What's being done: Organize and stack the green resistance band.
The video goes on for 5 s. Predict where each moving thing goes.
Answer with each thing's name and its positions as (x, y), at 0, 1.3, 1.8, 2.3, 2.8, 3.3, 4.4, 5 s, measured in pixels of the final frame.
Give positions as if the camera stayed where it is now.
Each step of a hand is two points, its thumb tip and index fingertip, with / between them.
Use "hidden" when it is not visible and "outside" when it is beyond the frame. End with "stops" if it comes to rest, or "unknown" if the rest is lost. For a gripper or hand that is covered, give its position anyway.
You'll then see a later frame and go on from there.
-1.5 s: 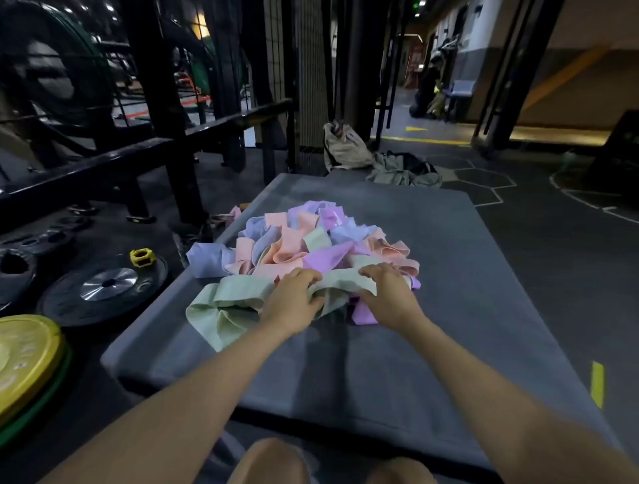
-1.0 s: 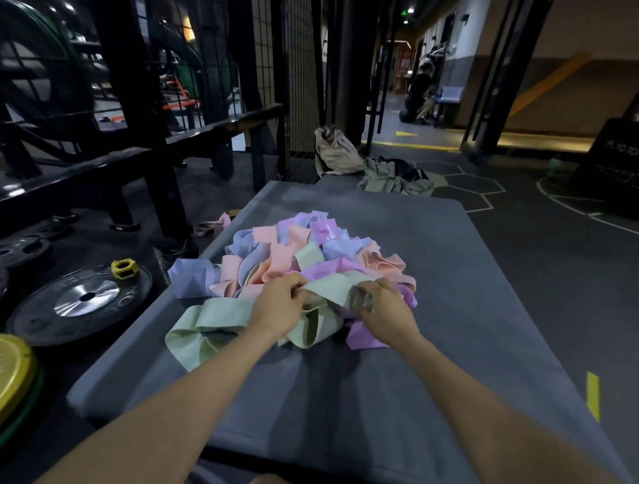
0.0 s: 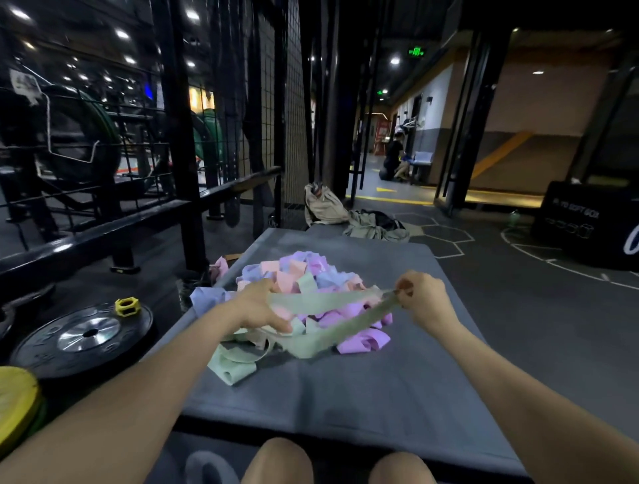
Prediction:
green resistance band: (329, 317) (390, 376) (387, 371) (437, 317) (431, 308) (412, 308) (420, 308) (420, 308)
green resistance band: (307, 283) (307, 283) (307, 283) (307, 283) (307, 283) (307, 283) (299, 285) (259, 277)
pile of pastel resistance bands: (295, 294) (295, 294) (295, 294) (295, 294) (295, 294) (295, 294) (297, 293) (278, 289)
left hand: (290, 326)/(280, 298) (329, 375)/(338, 367) (319, 351)/(316, 354) (379, 285)/(382, 287) (387, 287)/(386, 288) (366, 291)/(366, 291) (333, 321)/(338, 305) (290, 307)/(295, 289)
right hand: (408, 292)/(399, 290) (456, 371)/(461, 378) (458, 376)/(468, 382) (490, 317)/(492, 322) (480, 307)/(478, 313) (461, 303)/(460, 308) (343, 309)/(344, 306) (298, 304)/(292, 297)

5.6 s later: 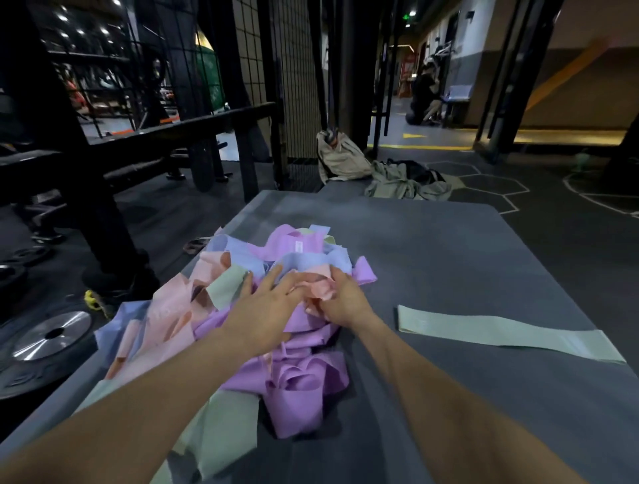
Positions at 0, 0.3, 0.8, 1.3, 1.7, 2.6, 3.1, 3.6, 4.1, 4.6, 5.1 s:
green resistance band: (169, 399) (169, 399) (169, 399) (169, 399) (156, 391) (190, 346) (276, 367) (273, 388) outside outside outside
green resistance band: (222, 429) (222, 429) (222, 429) (222, 429) (190, 446) (207, 462) stops
green resistance band: (227, 285) (194, 286) (219, 284) (226, 285) stops
pile of pastel resistance bands: (250, 314) (234, 315) (244, 318) (245, 309) stops
left hand: (293, 327)/(311, 280) (267, 317)/(280, 272) (310, 340)/(314, 321) (204, 438)/(224, 405) outside/(113, 480) (18, 336)/(3, 370) (117, 385)/(97, 425) (180, 410)/(205, 442) outside outside outside
right hand: (300, 296)/(321, 276) (268, 298)/(274, 276) (315, 338)/(332, 293) (268, 427)/(270, 420) outside/(209, 430) (29, 482)/(99, 376) (232, 357)/(211, 415) (325, 384)/outside outside outside outside

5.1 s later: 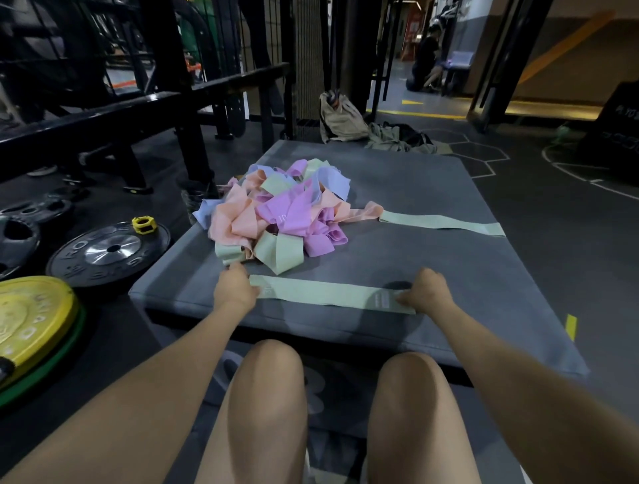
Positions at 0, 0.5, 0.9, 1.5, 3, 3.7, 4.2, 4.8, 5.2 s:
green resistance band: (332, 294) (375, 263) (440, 221) (445, 215) (437, 216) (453, 216) stops
green resistance band: (280, 251) (280, 251) (280, 251) (280, 251) (280, 251) (280, 251) (281, 251) (279, 211) (298, 193)
left hand: (256, 287)/(241, 277) (304, 239)/(300, 235) (372, 203)/(374, 201) (382, 209)/(381, 207) (396, 224)/(396, 213) (364, 196)/(367, 183) (262, 233)/(266, 224) (272, 197)/(275, 190) (298, 166)/(289, 150)
right hand: (402, 295)/(416, 286) (449, 264)/(446, 261) (503, 228)/(501, 222) (509, 225)/(504, 224) (447, 228)/(444, 214) (396, 202)/(397, 191) (293, 236)/(312, 246) (287, 173)/(288, 178) (314, 134)/(309, 133)

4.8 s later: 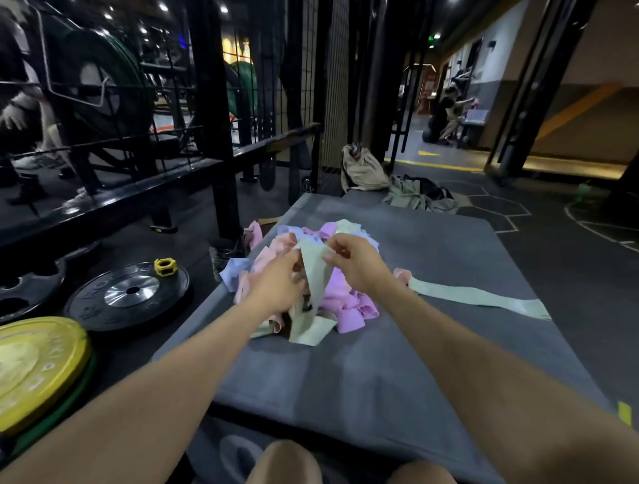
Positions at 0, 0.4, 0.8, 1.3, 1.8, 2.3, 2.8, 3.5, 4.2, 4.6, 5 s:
green resistance band: (313, 289) (345, 283) (386, 317) (387, 304) (393, 304) (394, 325) (404, 326) (470, 301) (477, 293) (472, 296) (467, 297)
left hand: (307, 274)/(310, 264) (338, 247)/(330, 231) (341, 239)/(343, 257) (318, 243)/(328, 245) (301, 244)/(300, 262) (308, 290)/(312, 289) (321, 287)/(326, 281) (386, 270)/(391, 270) (416, 266)/(409, 270) (411, 278)/(407, 277) (420, 274)/(413, 259)
right hand: (325, 252)/(326, 257) (359, 220)/(356, 222) (399, 254)/(402, 252) (448, 301)/(433, 291) (438, 306)/(452, 316) (461, 330)/(456, 324) (479, 333)/(466, 327) (539, 313)/(547, 321) (551, 298)/(548, 297) (548, 300)/(542, 299) (526, 292)/(528, 281)

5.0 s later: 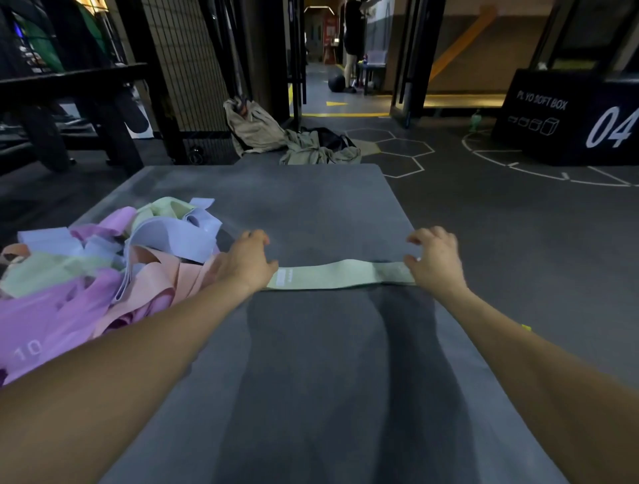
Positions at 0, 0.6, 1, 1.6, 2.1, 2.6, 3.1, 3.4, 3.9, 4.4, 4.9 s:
green resistance band: (162, 210) (162, 210) (162, 210) (162, 210) (158, 213) (108, 214) (39, 263) (20, 263) outside (135, 305) (194, 328)
green resistance band: (52, 272) (52, 272) (52, 272) (52, 272) (52, 272) (52, 272) outside outside hidden hidden hidden
pile of pastel resistance bands: (108, 284) (108, 284) (108, 284) (108, 284) (116, 309) (64, 320) outside stops
left hand: (273, 259)/(263, 239) (283, 290)/(284, 267) (274, 288)/(275, 253) (236, 239)/(246, 221) (117, 221)/(116, 199) (58, 224)/(60, 205) outside outside outside outside (175, 373)/(121, 311)
right hand: (409, 253)/(411, 237) (343, 288)/(342, 255) (349, 288)/(347, 253) (289, 259)/(292, 232) (154, 205)/(171, 210) (113, 208)/(115, 214) outside outside outside (44, 114)/(39, 143) (182, 243)/(160, 226)

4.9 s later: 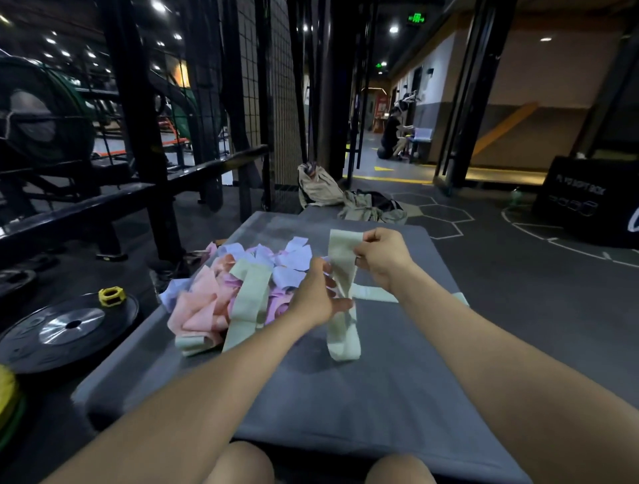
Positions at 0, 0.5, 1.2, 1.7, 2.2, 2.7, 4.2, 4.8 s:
green resistance band: (343, 294) (339, 316) (290, 352) (283, 363) (294, 348) (366, 303) (401, 298) (395, 298)
left hand: (352, 302)/(334, 275) (307, 273)/(308, 276) (230, 313)/(229, 322) (216, 351)/(213, 355) (216, 348)/(210, 330) (302, 288)/(303, 282) (352, 283)/(350, 273) (360, 301)/(362, 283)
right hand: (358, 253)/(362, 245) (348, 292)/(357, 279) (340, 353)/(345, 356) (351, 367)/(352, 356) (374, 351)/(369, 354) (434, 322)/(440, 312) (465, 294)/(464, 285) (409, 305)/(406, 282)

